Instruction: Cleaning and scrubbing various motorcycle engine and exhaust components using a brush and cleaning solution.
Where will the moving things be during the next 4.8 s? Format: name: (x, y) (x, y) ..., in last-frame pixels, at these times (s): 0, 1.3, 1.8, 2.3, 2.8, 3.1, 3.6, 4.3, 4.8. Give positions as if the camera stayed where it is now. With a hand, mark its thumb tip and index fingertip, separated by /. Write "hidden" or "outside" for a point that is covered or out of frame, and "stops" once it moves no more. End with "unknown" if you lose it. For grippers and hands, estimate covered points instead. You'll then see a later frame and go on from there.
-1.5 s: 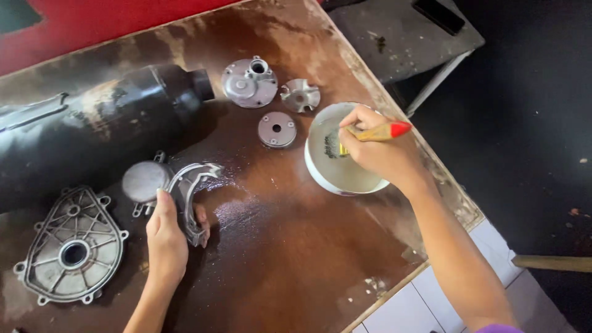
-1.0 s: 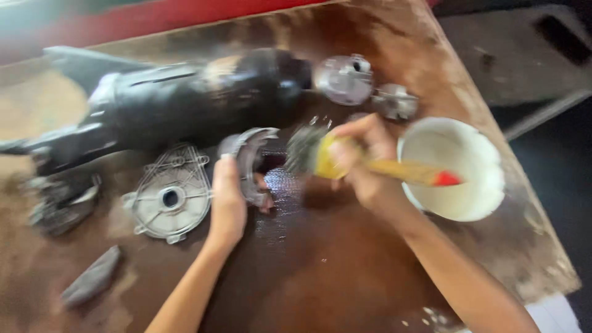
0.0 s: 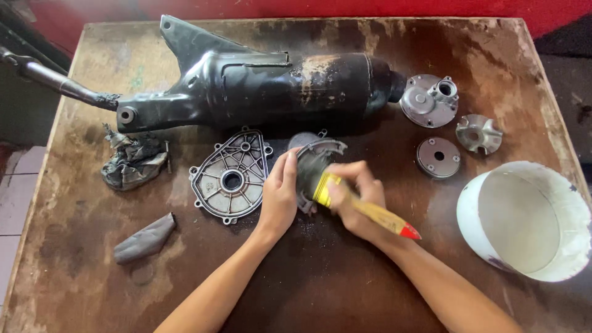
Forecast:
paintbrush with yellow ferrule and red-tipped wooden handle: (352, 200) (354, 211) (356, 202) (361, 194) (357, 196) (355, 220) (351, 224) (371, 183) (362, 187)
right hand: (347, 173)/(350, 161) (350, 177)/(350, 166) (351, 172)/(353, 162) (346, 172)/(348, 162) (344, 174)/(346, 163) (346, 183)/(347, 170) (343, 187)/(342, 174) (338, 188)/(339, 175) (331, 188)/(332, 174)

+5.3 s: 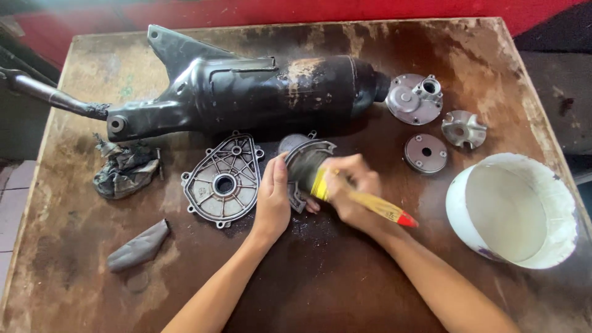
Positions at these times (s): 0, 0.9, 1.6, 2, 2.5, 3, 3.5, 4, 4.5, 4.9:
paintbrush with yellow ferrule and red-tipped wooden handle: (346, 193) (344, 192) (358, 183) (343, 209) (344, 206) (352, 198) (351, 193) (353, 191) (346, 202) (349, 192)
curved metal brake shoe: (295, 167) (292, 167) (293, 167) (295, 170) (296, 174) (297, 178) (303, 179) (304, 167) (299, 173) (299, 165)
left hand: (279, 163)/(295, 155) (273, 164)/(294, 156) (270, 161)/(293, 153) (269, 161)/(304, 164) (276, 162)/(305, 169) (286, 167)/(294, 145) (270, 165)/(314, 159) (284, 173)/(305, 150) (270, 170)/(297, 154) (261, 164)/(299, 151)
right hand: (323, 186)/(322, 175) (334, 172)/(339, 161) (325, 184)/(327, 170) (328, 183)/(331, 171) (326, 187)/(326, 175) (325, 188)/(328, 178) (329, 179)/(331, 167) (335, 174)/(337, 163) (334, 174)/(335, 165) (326, 181)/(328, 169)

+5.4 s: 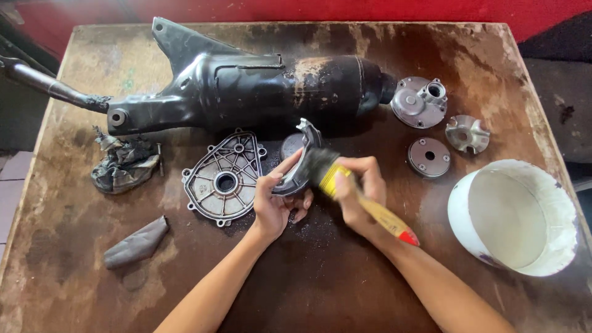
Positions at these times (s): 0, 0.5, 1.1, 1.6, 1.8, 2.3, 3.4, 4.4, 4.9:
paintbrush with yellow ferrule and red-tipped wooden handle: (357, 196) (355, 204) (354, 207) (351, 213) (346, 215) (349, 207) (347, 214) (353, 202) (350, 209)
left hand: (273, 176)/(303, 151) (281, 181)/(305, 147) (282, 179)/(306, 147) (280, 177)/(304, 148) (279, 175)/(306, 147) (281, 177)/(306, 149) stops
right hand: (338, 182)/(342, 170) (340, 179)/(342, 170) (336, 184)/(337, 174) (333, 187)/(334, 177) (339, 179)/(339, 168) (341, 179)/(341, 169) (340, 181)/(340, 169) (347, 173)/(352, 160) (343, 180)/(346, 168)

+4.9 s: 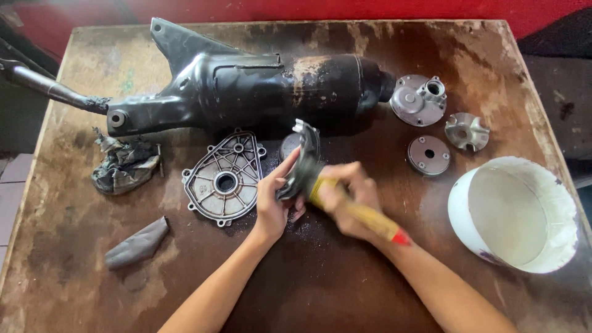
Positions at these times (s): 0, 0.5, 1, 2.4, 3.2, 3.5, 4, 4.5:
paintbrush with yellow ferrule and red-tipped wooden handle: (348, 205) (358, 189) (366, 181) (349, 203) (349, 206) (346, 212) (348, 222) (355, 212)
left hand: (279, 178)/(303, 148) (278, 175)/(302, 145) (280, 178)/(304, 148) (280, 178)/(302, 149) (279, 178)/(300, 148) (281, 175)/(302, 147) (289, 178)/(303, 148) (301, 173)/(292, 138)
right hand: (340, 176)/(343, 164) (335, 175)/(338, 166) (331, 184)/(332, 174) (340, 173)/(339, 163) (343, 174)/(341, 163) (341, 176)/(338, 165) (337, 181)/(337, 170) (345, 180)/(350, 170)

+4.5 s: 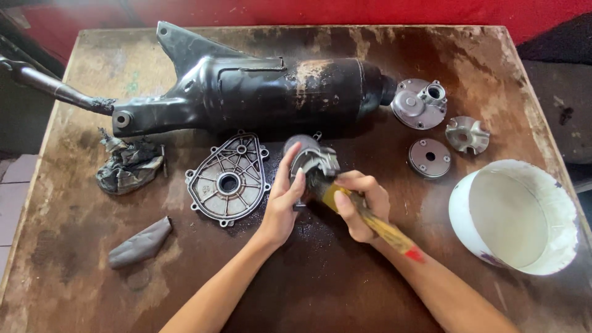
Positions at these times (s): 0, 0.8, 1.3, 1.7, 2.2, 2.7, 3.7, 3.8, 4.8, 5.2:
paintbrush with yellow ferrule and red-tipped wooden handle: (359, 213) (362, 197) (358, 195) (347, 202) (355, 199) (367, 195) (360, 198) (348, 212) (347, 202) (366, 182)
curved metal brake shoe: (310, 166) (309, 169) (305, 168) (303, 166) (303, 166) (307, 167) (307, 168) (302, 168) (300, 160) (306, 160)
left hand: (305, 173)/(297, 139) (293, 167)/(308, 165) (286, 162)/(302, 157) (287, 161)/(305, 161) (287, 165)/(303, 169) (288, 164)/(301, 166) (278, 161)/(308, 156) (277, 163)/(307, 155) (290, 160)/(302, 150) (288, 159)/(304, 150)
right hand: (350, 181)/(354, 170) (336, 186)/(335, 176) (333, 185)/(334, 174) (341, 176)/(347, 164) (352, 174)/(350, 167) (348, 174)/(350, 170) (341, 184)/(347, 178) (340, 185)/(346, 176) (334, 179)/(342, 170) (339, 173)/(346, 167)

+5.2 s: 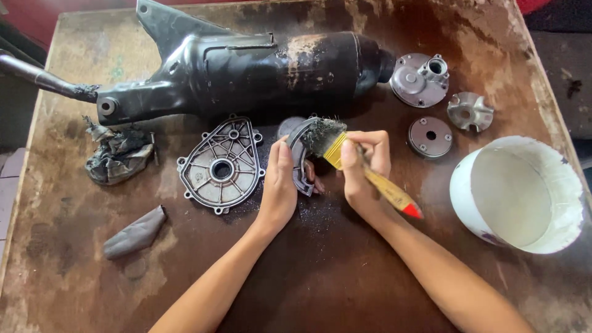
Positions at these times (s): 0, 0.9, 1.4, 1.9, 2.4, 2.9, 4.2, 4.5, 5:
paintbrush with yellow ferrule and red-tipped wooden handle: (361, 168) (336, 198) (344, 188) (343, 192) (346, 190) (347, 189) (345, 184) (341, 203) (343, 189)
curved metal brake shoe: (298, 148) (294, 150) (295, 150) (295, 153) (294, 154) (293, 159) stops
right hand: (332, 161)/(339, 154) (331, 162)/(340, 150) (343, 153)/(348, 147) (342, 158)/(346, 149) (335, 161)/(340, 151) stops

